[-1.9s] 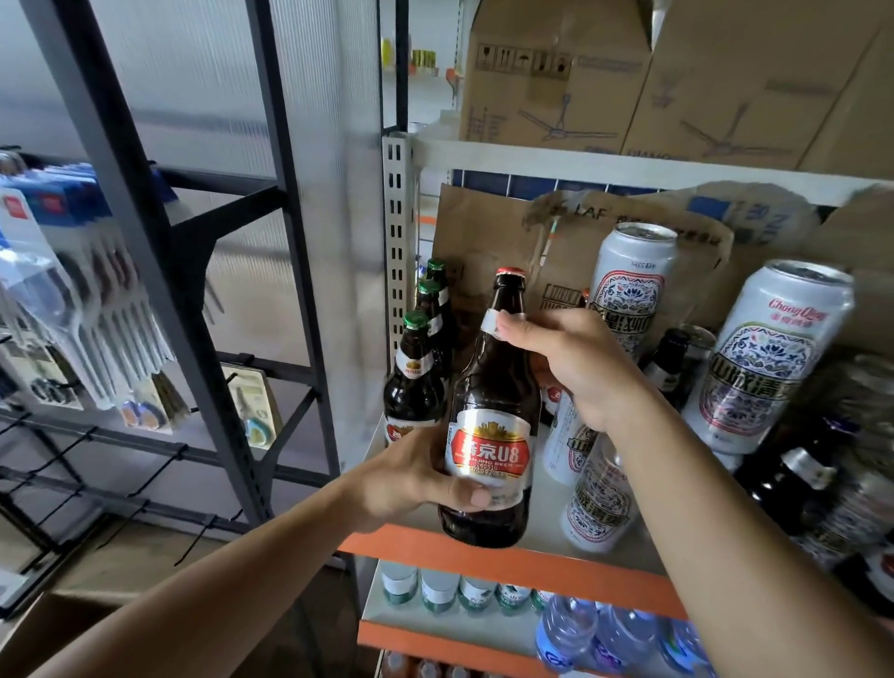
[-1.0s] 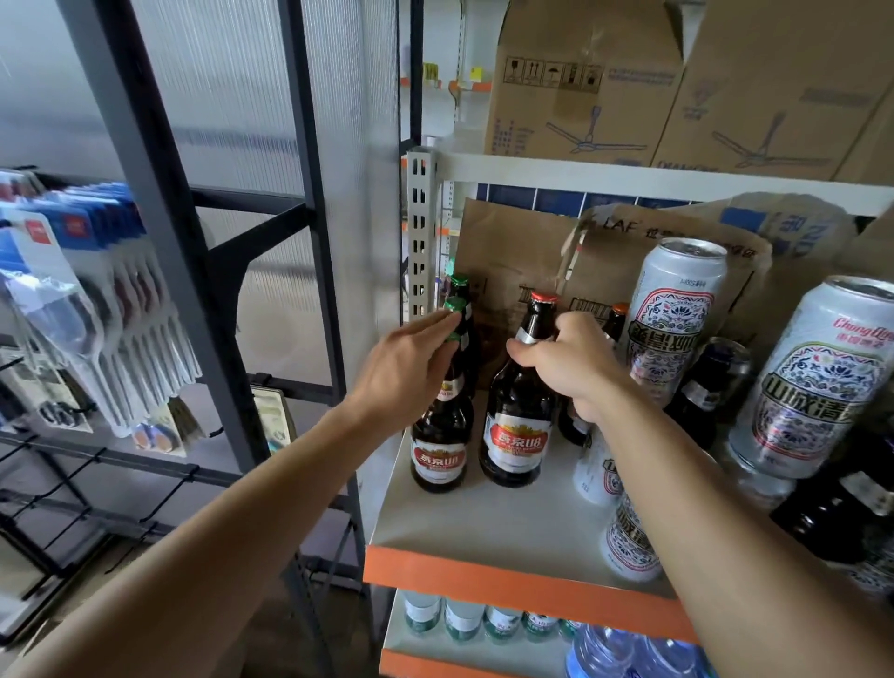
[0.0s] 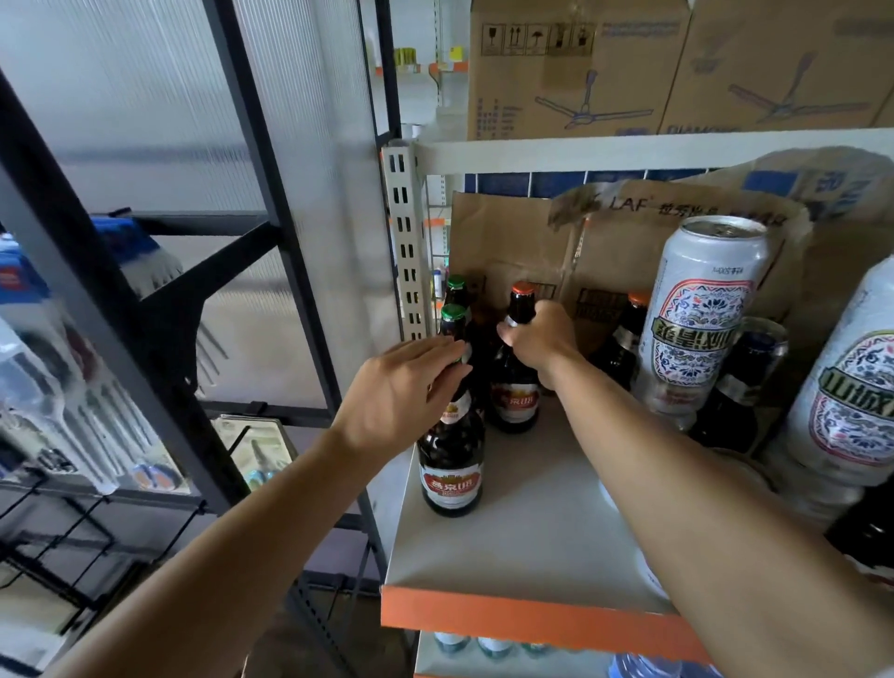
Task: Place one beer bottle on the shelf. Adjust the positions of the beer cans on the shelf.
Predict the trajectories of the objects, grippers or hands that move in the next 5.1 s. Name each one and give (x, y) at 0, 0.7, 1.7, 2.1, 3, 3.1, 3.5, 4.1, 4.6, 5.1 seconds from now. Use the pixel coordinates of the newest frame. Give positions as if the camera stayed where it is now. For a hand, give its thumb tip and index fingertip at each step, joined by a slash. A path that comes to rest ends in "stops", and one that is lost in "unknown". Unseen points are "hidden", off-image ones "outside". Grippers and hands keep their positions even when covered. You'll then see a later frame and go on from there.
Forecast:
left hand: (458, 367)/(459, 348) (460, 361)/(460, 348) (496, 355)/(506, 335) (595, 394)/(611, 384) (705, 382)/(686, 403) (735, 381)/(730, 407) (856, 315)/(789, 366) outside/(819, 350) outside/(812, 328) outside/(820, 362)
right hand: (499, 323)/(510, 325) (502, 323)/(507, 317) (550, 348)/(539, 324) (643, 390)/(613, 375) (880, 402)/(858, 398) outside/(878, 408) outside (893, 365)/(881, 365) (844, 385)/(847, 382) (857, 358)/(858, 364)

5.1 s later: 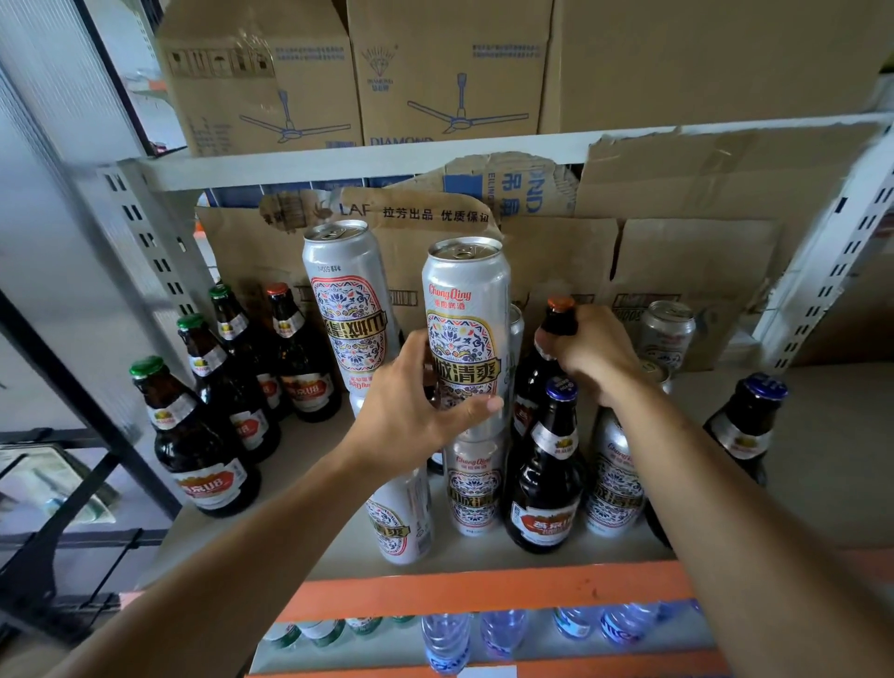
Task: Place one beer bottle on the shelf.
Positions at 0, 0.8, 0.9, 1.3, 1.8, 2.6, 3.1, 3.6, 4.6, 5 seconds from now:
brown beer bottle with orange cap: (541, 372) (608, 225) (618, 200) (668, 150) (397, 324) outside (4, 497) (146, 458) (259, 401) (262, 397)
left hand: (504, 394)/(454, 341) (502, 323)/(426, 222) (504, 316)/(425, 215) (504, 313)/(426, 214) (481, 419)/(456, 258) (114, 574)/(233, 437) (65, 558)/(199, 442) (223, 521)/(233, 441) (214, 462)/(209, 412) (217, 463)/(213, 417)
right hand: (537, 333)/(547, 338) (598, 142)/(599, 142) (607, 108)/(608, 114) outside/(641, 30) (434, 0)/(445, 102) (82, 233)/(144, 302) (86, 315)/(117, 357) (117, 381)/(232, 370) (255, 367)/(275, 356) (253, 363)/(269, 354)

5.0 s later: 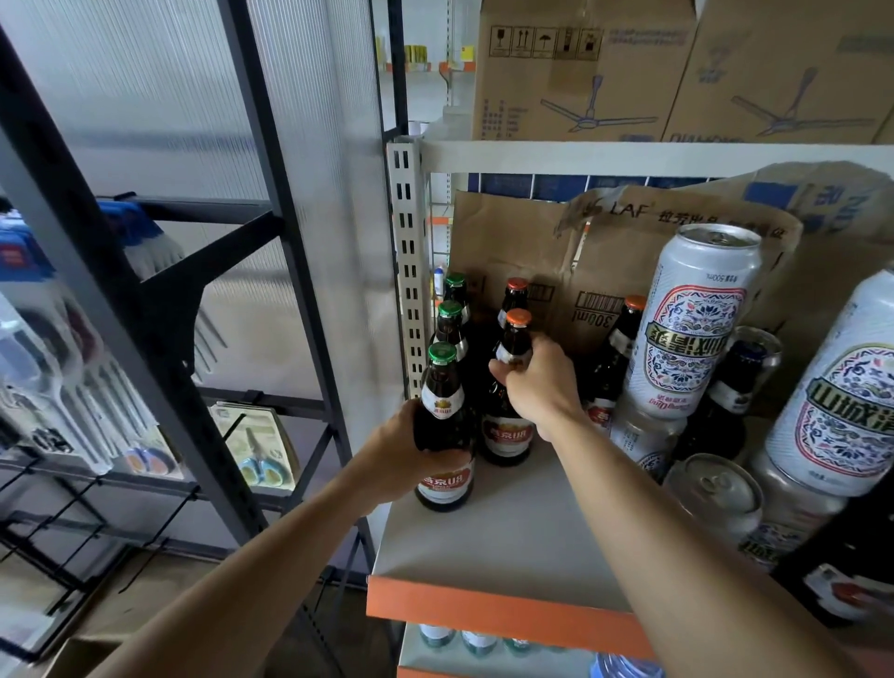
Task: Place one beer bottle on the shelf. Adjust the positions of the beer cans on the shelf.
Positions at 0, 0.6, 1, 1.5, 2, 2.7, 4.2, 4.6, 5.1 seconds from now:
brown beer bottle with orange cap: (508, 396) (505, 394) (506, 394) (527, 389) stops
white beer can with red-bordered label: (691, 324) (691, 324) (691, 324) (691, 324) (691, 324) (708, 319) (638, 374) (615, 478) (602, 522)
left hand: (466, 458)/(444, 408) (465, 457)/(438, 406) (465, 456)/(438, 405) (454, 498)/(409, 503) (588, 445)/(584, 454) (733, 385)/(653, 335) (648, 421)/(615, 371) (638, 533)/(590, 470) (620, 577)/(578, 502)
right hand: (494, 358)/(506, 350) (493, 357)/(507, 348) (495, 362)/(513, 353) (507, 384)/(534, 347) (602, 307)/(582, 309) (791, 294)/(750, 283) (796, 293)/(780, 258) (758, 312)/(745, 282) (677, 330)/(664, 324)

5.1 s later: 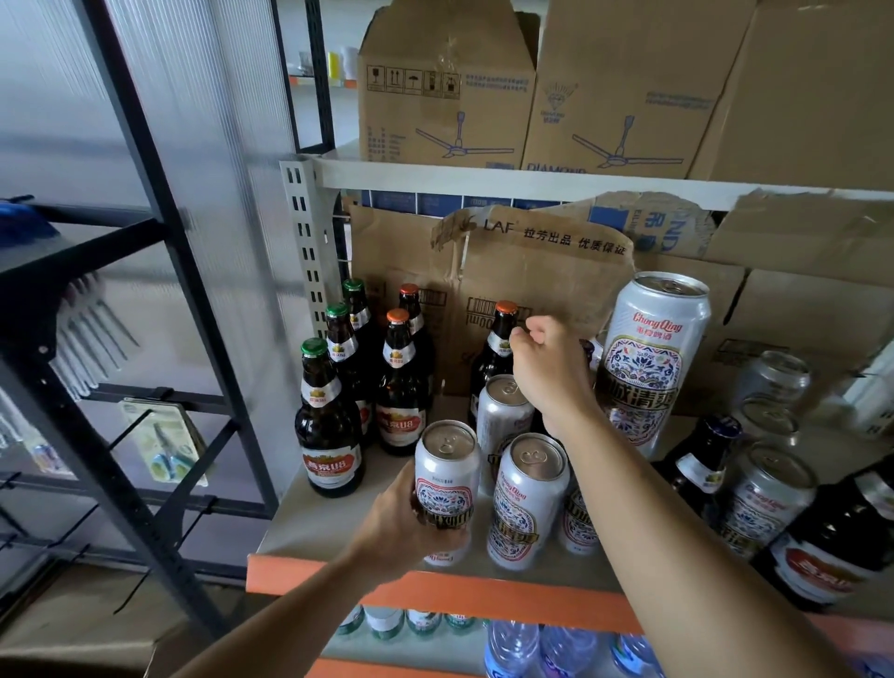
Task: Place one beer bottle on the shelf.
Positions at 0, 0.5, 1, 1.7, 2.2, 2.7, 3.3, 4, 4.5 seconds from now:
brown beer bottle with orange cap: (494, 363) (490, 365) (490, 368) (489, 367) (493, 323) (465, 281) (447, 335) (403, 380) (397, 391)
white beer can with red-bordered label: (446, 493) (446, 497) (447, 495) (449, 496) (468, 490) stops
left hand: (466, 544)/(443, 481) (456, 550)/(444, 479) (460, 548)/(445, 469) (456, 546)/(439, 470) (485, 554)/(465, 474) (469, 531)/(432, 437) (440, 450)/(440, 410) (395, 480)/(413, 450) (388, 487)/(406, 457)
right hand: (516, 329)/(512, 324) (497, 322)/(502, 332) (491, 337)/(499, 335) (489, 331)/(513, 329) (498, 273)/(507, 276) (465, 194)/(475, 226) (436, 222)/(453, 249) (396, 276)/(404, 291) (373, 300)/(393, 308)

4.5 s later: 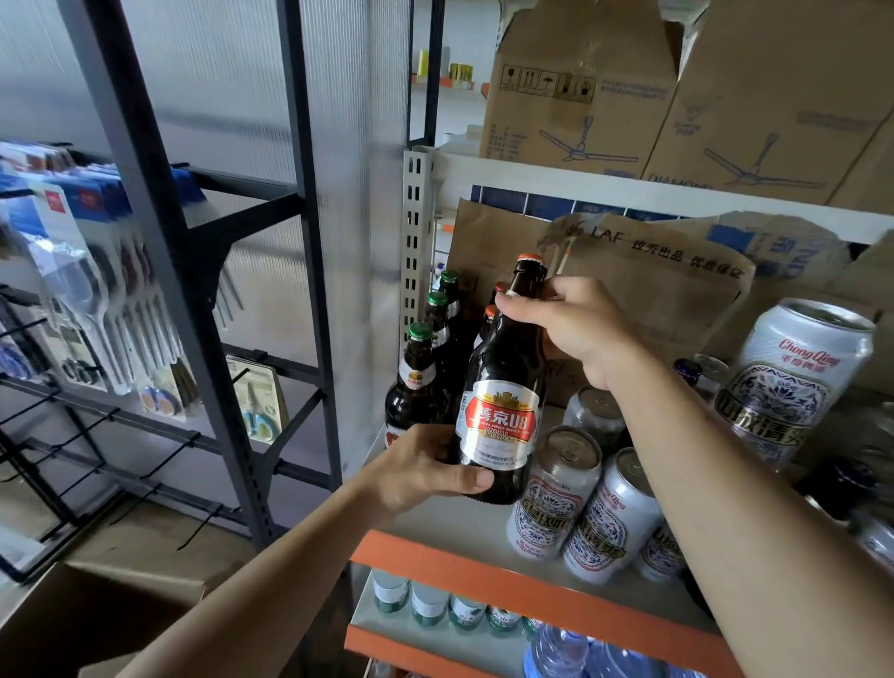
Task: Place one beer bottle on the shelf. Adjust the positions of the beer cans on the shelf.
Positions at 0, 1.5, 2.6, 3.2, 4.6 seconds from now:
brown beer bottle with orange cap: (506, 384) (475, 420) stops
left hand: (492, 476)/(501, 451) (447, 501)/(453, 501) (602, 490)/(579, 418) (600, 481)/(586, 415) (576, 518)/(556, 454)
right hand: (494, 293)/(507, 303) (460, 378)/(485, 365) (633, 383)/(616, 365) (587, 390)/(600, 373) (613, 389)/(602, 369)

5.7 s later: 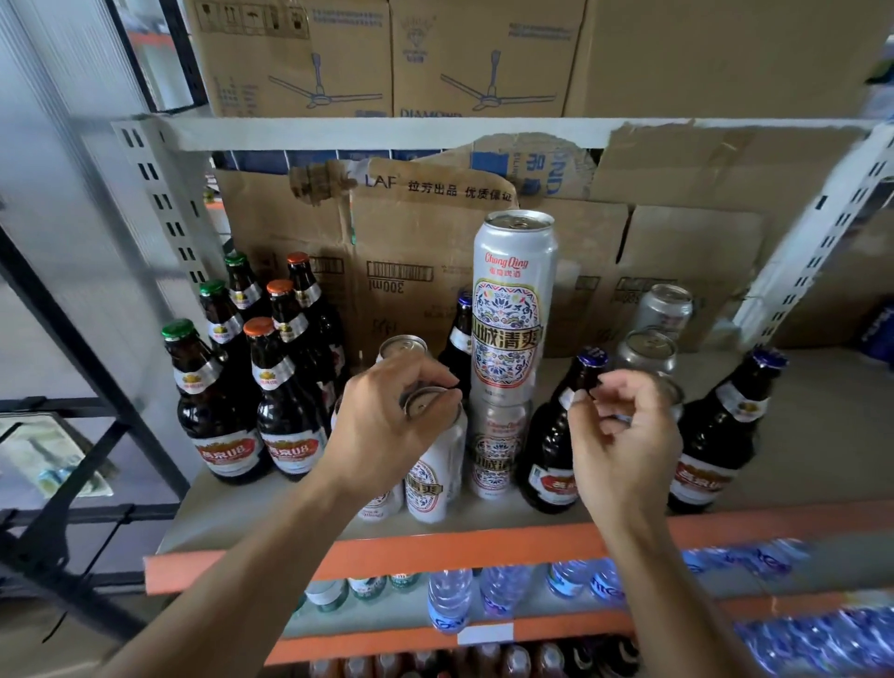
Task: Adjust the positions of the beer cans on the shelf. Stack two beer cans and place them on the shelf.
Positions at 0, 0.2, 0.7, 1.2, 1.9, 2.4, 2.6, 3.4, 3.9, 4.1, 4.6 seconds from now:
white beer can with yellow-bordered label: (510, 309) (510, 309) (508, 309) (527, 262) (557, 316) (569, 307) (570, 311) (548, 329) (547, 345) (542, 351) (547, 358)
left hand: (453, 395)/(453, 390) (435, 386)/(432, 373) (421, 452)/(374, 379) (406, 451)/(375, 394) (405, 452)/(378, 396) (485, 381)/(484, 342) (514, 393)/(513, 370) (513, 380)/(495, 382) (504, 377)/(492, 381) (497, 381)/(494, 382) (500, 372)/(492, 373)
right hand: (582, 392)/(597, 379) (563, 373)/(575, 362) (481, 310)/(535, 253) (499, 240)/(550, 209) (535, 304)/(578, 268) (550, 281)/(566, 260) (548, 289)/(565, 271) (527, 305)/(542, 282) (532, 337)/(549, 331) (527, 347)/(542, 333) (538, 338)/(556, 327)

